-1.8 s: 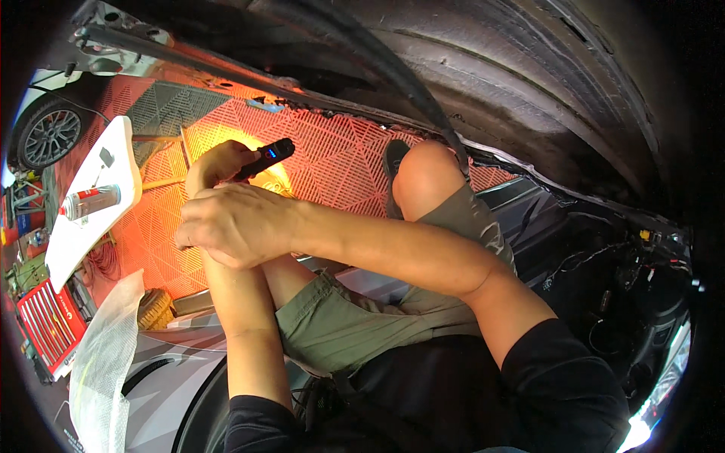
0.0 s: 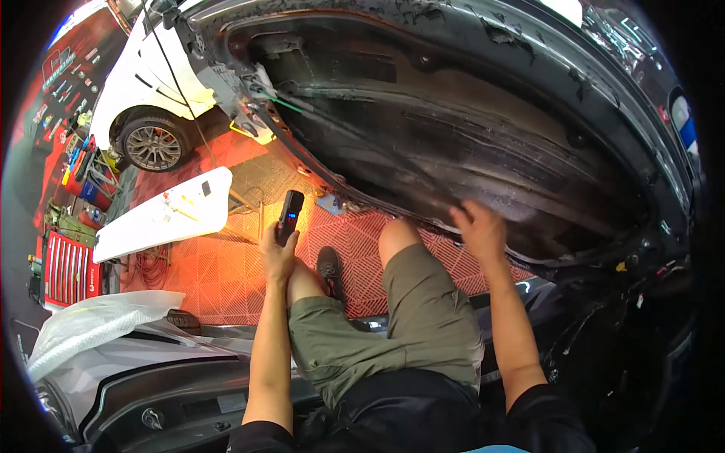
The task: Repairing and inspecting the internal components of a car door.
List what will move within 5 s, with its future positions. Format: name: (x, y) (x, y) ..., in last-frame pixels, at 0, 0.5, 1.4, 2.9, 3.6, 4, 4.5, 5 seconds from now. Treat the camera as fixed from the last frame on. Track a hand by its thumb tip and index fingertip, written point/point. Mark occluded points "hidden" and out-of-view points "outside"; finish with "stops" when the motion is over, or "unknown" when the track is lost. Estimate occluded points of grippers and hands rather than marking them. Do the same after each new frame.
pair of black sleeved door cables: (379, 155) (419, 96) (427, 105) (411, 71) (382, 150) stops
small black-handled screwdriver: hidden hidden hidden hidden hidden (482, 165) (430, 204) hidden
right hand: (452, 214)/(459, 207) (504, 114)/(512, 102) (500, 136)/(520, 118) (537, 89)/(533, 68) (526, 137)/(527, 127) (489, 158)/(492, 152) (431, 188)/(428, 187) (395, 189)/(390, 187)

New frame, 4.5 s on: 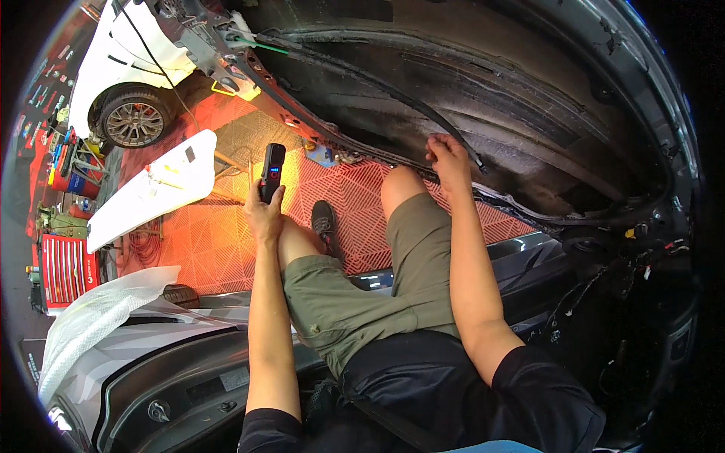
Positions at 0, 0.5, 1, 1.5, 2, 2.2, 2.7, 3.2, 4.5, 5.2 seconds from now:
black handheld LED work light: (272, 172) (292, 173) (345, 177) (358, 181) (362, 185) (356, 182) hidden hidden (222, 20) (228, 23)
small black-handled screwdriver: (432, 155) hidden hidden hidden hidden hidden hidden hidden (229, 67) hidden
left hand: (282, 188)/(265, 180) (291, 188)/(274, 174) (341, 205)/(338, 191) (348, 200)/(350, 186) (346, 202)/(350, 187) (353, 202)/(356, 189) (325, 219)/(325, 202) (201, 181)/(192, 159) (234, 30)/outside (231, 36)/outside
right hand: (433, 138)/(430, 137) (393, 139)/(388, 138) (314, 109)/(308, 113) (305, 203)/(306, 205) (291, 87)/(287, 91) (294, 124)/(288, 128) (279, 66)/(268, 77) (295, 47)/(275, 52) (240, 68)/(234, 64) (229, 69)/(228, 70)

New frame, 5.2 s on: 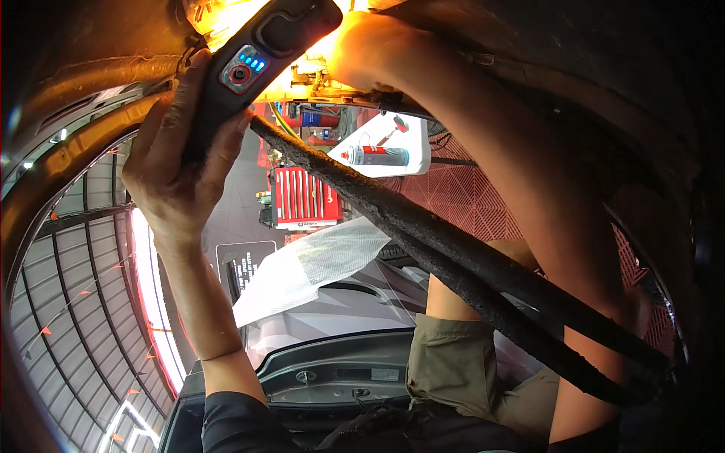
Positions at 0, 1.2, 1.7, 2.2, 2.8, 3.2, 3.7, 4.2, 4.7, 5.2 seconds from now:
black handheld LED work light: (244, 71) (234, 51) (261, 73) (222, 71) (195, 53) (181, 47) stops
small black-handled screwdriver: hidden (313, 59) hidden hidden hidden hidden (333, 75) (327, 73) (313, 90) (307, 88)
left hand: (241, 117)/(199, 56) (220, 86)/(194, 43) (220, 107)/(206, 62) (224, 179)/(221, 156) (241, 167)/(221, 145) (266, 148)/(257, 134) (313, 110)/(311, 104) (306, 109)/(308, 105) stops
right hand: (350, 68)/(355, 63) (312, 65)/(311, 65) (301, 47)/(301, 67) (266, 48)/(283, 76) (237, 3)/(278, 47) (288, 78)/(309, 61) (349, 74)/(341, 70) (336, 68)/(337, 67) (320, 90)/(324, 88) (313, 88)/(327, 93)

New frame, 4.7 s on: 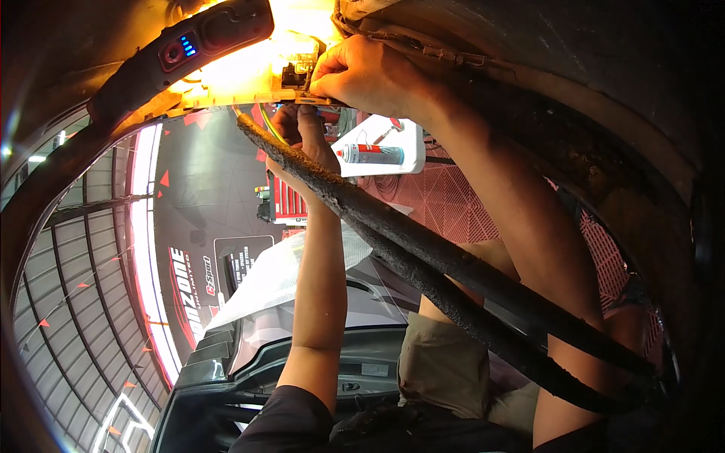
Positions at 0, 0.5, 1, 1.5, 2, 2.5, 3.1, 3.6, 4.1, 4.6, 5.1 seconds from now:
small black-handled screwdriver: (308, 89) (302, 88) (305, 89) (329, 48) (324, 51) (323, 53) (321, 55) hidden hidden hidden hidden
left hand: (302, 105)/(308, 103) (300, 107)/(307, 103) (301, 105)/(299, 101) (328, 115)/(349, 119) (467, 276)/(469, 237) (477, 294)/(487, 261) (472, 281)/(478, 252) (476, 284)/(483, 256) (471, 284)/(478, 259) (475, 285)/(479, 262) (477, 277)/(480, 258)
right hand: (315, 89)/(320, 88) (308, 89)/(322, 93) (314, 87)/(322, 92) (331, 37)/(343, 42) (327, 46)/(336, 46) (288, 70)/(334, 68) (340, 42)/(351, 37) (309, 58)/(330, 46) (317, 38)/(330, 37) (324, 21)/(337, 25) (327, 29)/(339, 32)

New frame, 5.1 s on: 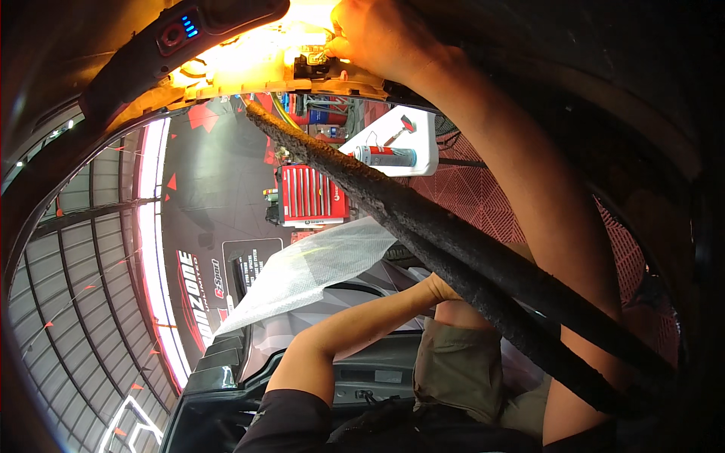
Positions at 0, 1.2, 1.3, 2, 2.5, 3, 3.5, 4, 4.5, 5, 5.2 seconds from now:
small black-handled screwdriver: hidden (358, 62) (356, 64) (344, 55) (334, 49) (349, 49) (365, 49) hidden hidden hidden hidden
left hand: (496, 283)/(499, 264) (490, 277)/(493, 261) (490, 276)/(493, 261) (490, 277)/(494, 262) (485, 276)/(489, 261) (489, 274)/(493, 259) (488, 269)/(491, 256) (489, 269)/(493, 258) (402, 124)/(393, 124) (383, 108)/(392, 98) (363, 101)/(376, 90)
right hand: (338, 25)/(351, 27) (374, 58)/(373, 61) (375, 61)/(375, 64) (327, 62)/(336, 66) (337, 75)/(332, 81) (365, 56)/(360, 73) (397, 45)/(383, 36) (390, 65)/(383, 66) (407, 87)/(395, 79) stops

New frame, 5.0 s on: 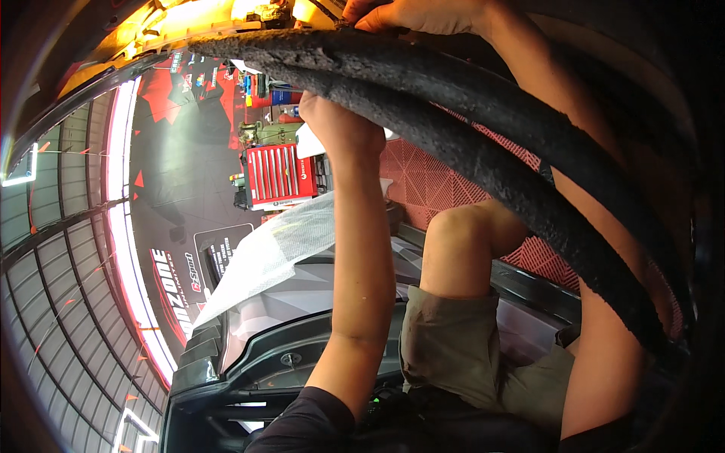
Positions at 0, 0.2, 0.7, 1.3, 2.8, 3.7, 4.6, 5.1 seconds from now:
left hand: (325, 62)/(335, 53) (304, 59)/(318, 49) (314, 52)/(328, 41) (316, 54)/(339, 48) (445, 228)/(449, 211) (440, 229)/(448, 216) (434, 229)/(440, 218) (435, 229)/(441, 217)
right hand: (349, 33)/(336, 27) (344, 35)/(331, 30) (341, 36)/(329, 29) outside outside (276, 6)/outside (290, 18)/(298, 18) (286, 18)/(287, 17)

